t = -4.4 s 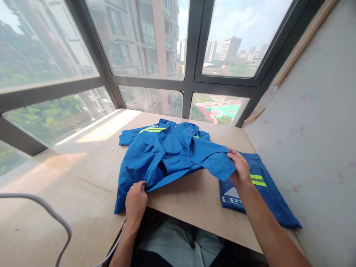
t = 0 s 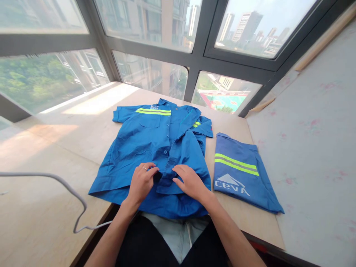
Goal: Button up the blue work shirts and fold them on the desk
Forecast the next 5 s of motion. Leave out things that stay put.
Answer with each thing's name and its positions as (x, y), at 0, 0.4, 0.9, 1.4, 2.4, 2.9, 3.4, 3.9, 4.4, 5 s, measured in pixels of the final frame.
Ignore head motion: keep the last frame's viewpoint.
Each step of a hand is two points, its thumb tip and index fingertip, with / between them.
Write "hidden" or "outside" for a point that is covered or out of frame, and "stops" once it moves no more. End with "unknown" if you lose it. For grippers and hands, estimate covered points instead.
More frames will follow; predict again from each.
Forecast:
unfolded blue work shirt with reflective stripes: (164, 156) (163, 157) (163, 154) (165, 140) (164, 144) (165, 145) (166, 144) (168, 142) stops
left hand: (153, 171)/(159, 171) (150, 191)/(156, 191) (150, 196)/(160, 184) (154, 167)/(164, 155) (157, 189)/(161, 187) (163, 189)/(161, 186) (165, 189)/(163, 194) (171, 183)/(170, 196) (173, 184)/(172, 197) (171, 187)/(172, 196)
right hand: (174, 180)/(170, 171) (177, 182)/(178, 168) (175, 206)/(174, 177) (179, 167)/(175, 156) (175, 182)/(170, 180) (181, 170)/(181, 170) (179, 177)/(178, 176) (173, 184)/(173, 178) (177, 181)/(173, 180) (177, 179)/(175, 185)

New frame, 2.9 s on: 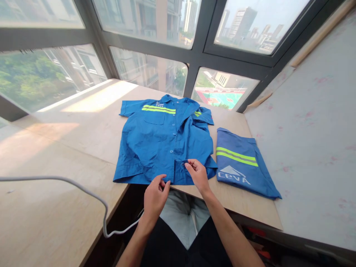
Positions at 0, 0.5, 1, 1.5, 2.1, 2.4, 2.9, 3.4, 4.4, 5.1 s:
left hand: (169, 181)/(167, 179) (172, 181)/(170, 186) (178, 176)/(177, 188) (179, 177)/(178, 189) (177, 179)/(179, 187) (178, 176)/(177, 178) (179, 169)/(178, 171) (180, 166)/(180, 167) (179, 168)/(178, 167) (181, 170)/(180, 172)
right hand: (186, 163)/(185, 163) (184, 170)/(183, 169) (180, 176)/(179, 171) (183, 173)/(179, 173) (183, 171)/(181, 177) (181, 171)/(180, 175) (185, 169)/(178, 165) (183, 168)/(178, 163) (182, 165)/(177, 166) (184, 167)/(178, 167)

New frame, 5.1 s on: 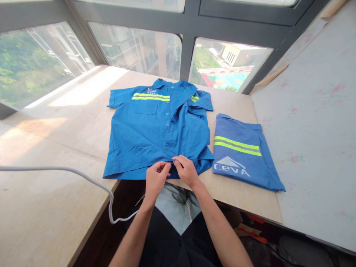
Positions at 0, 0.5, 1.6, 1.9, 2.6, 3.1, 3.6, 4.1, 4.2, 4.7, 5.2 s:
unfolded blue work shirt with reflective stripes: (164, 128) (164, 128) (164, 130) (162, 130) (157, 135) (151, 135) stops
left hand: (171, 164)/(171, 165) (171, 162)/(170, 163) (137, 163)/(142, 164) (131, 163)/(136, 166) (100, 174)/(103, 176) (79, 183)/(69, 184) (141, 171)/(142, 163) (152, 152)/(149, 147) (153, 153)/(151, 149) (154, 150)/(153, 150) (152, 147)/(156, 147)
right hand: (175, 160)/(169, 161) (176, 159)/(171, 159) (175, 162)/(170, 162) (177, 166)/(171, 163) (189, 167)/(188, 160) (187, 166)/(184, 166) (198, 185)/(198, 189) (166, 150)/(154, 146) (165, 147)/(153, 145) (161, 149)/(157, 151) (163, 151)/(160, 153)

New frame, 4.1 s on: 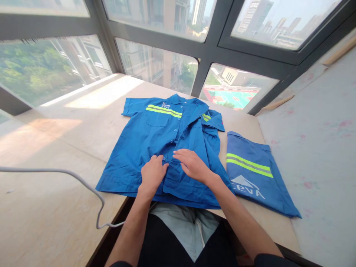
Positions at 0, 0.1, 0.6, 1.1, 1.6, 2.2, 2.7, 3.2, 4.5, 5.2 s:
left hand: (167, 163)/(163, 157) (167, 165)/(165, 159) (168, 162)/(167, 162) (167, 158)/(170, 158) (170, 157)/(172, 155) (173, 157)/(172, 154) (174, 157)/(175, 151) (176, 157)/(173, 153) (176, 161)/(176, 155) (175, 160)/(176, 155)
right hand: (183, 163)/(171, 158) (180, 160)/(168, 156) (177, 162)/(172, 163) (179, 164)/(175, 165) (177, 163)/(174, 164) (180, 156)/(179, 159) stops

